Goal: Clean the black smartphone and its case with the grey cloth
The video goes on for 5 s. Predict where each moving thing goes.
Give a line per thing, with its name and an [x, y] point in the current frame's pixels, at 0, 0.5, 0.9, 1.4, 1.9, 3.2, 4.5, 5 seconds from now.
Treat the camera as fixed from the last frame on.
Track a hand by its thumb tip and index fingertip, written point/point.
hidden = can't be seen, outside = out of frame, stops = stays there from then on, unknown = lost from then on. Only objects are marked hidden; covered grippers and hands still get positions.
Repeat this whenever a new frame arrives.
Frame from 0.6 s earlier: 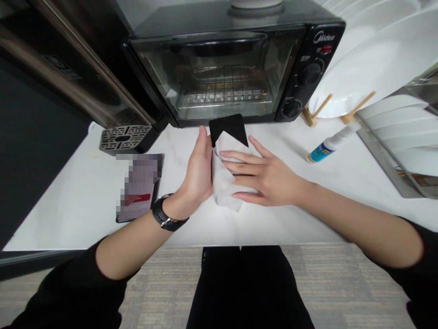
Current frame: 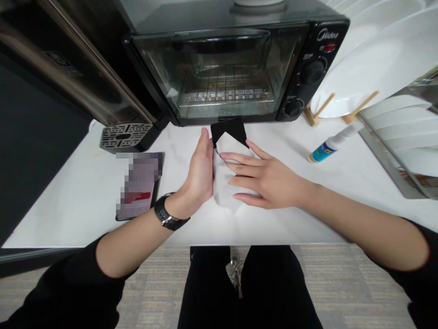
black smartphone: [230, 146] [239, 167] [242, 172] [230, 149] [230, 146] [236, 152] [245, 162] [230, 145]
grey cloth: [230, 171] [239, 154] [247, 145] [233, 161] [230, 177] [232, 182] [233, 189] [302, 179]
left hand: [208, 128]/[227, 120] [215, 127]/[240, 127] [217, 126]/[235, 123] [206, 118]/[232, 114] [208, 122]/[224, 117] [220, 127]/[246, 135] [235, 138]/[255, 160] [235, 138]/[229, 129]
right hand: [236, 197]/[229, 186] [241, 172]/[235, 158] [243, 165]/[236, 152] [239, 181]/[233, 178] [237, 195]/[223, 191] [233, 199]/[226, 198] [243, 193]/[231, 191] [303, 160]/[277, 149]

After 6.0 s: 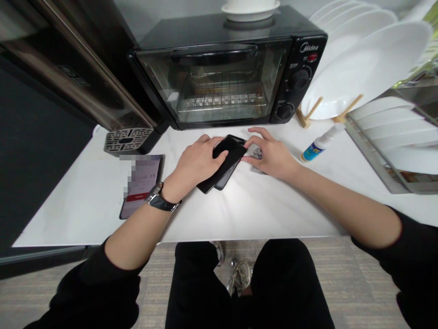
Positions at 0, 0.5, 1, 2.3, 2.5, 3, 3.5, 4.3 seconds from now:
black smartphone: [222, 163] [227, 165] [230, 162] [228, 170] [227, 174] [235, 170] [236, 177] [241, 158]
grey cloth: [256, 159] [256, 158] [254, 158] [270, 147] [246, 147] [223, 186] [238, 171] [276, 171]
left hand: [226, 151]/[224, 140] [233, 157]/[235, 148] [236, 158]/[240, 148] [221, 191]/[216, 161] [227, 196]/[219, 162] [225, 197]/[219, 162] [227, 196]/[218, 163] [265, 186]/[238, 167]
right hand: [243, 159]/[245, 149] [238, 175]/[239, 145] [238, 175]/[241, 148] [267, 149]/[266, 125] [242, 182]/[235, 160] [229, 221]/[218, 189] [226, 218]/[228, 176] [276, 163]/[275, 166]

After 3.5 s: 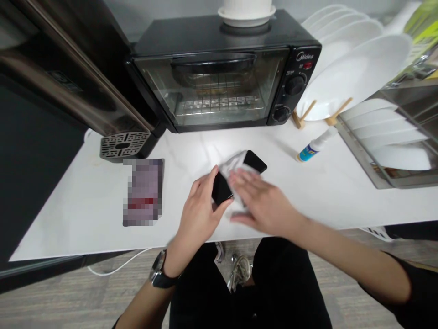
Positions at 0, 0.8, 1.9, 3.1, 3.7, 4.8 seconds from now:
black smartphone: [237, 179] [240, 160] [244, 157] stops
grey cloth: [237, 173] [274, 172] [263, 208] [249, 220] [248, 217] [245, 210]
left hand: [228, 197]/[218, 165] [264, 185]/[237, 168] [247, 201]/[248, 201] [234, 248]/[241, 245] [233, 238]/[228, 244] [223, 207]/[210, 218]
right hand: [229, 219]/[228, 178] [273, 164]/[273, 166] [268, 221]/[265, 197] [280, 241]/[271, 232] [276, 236]/[280, 235] [264, 200]/[259, 184]

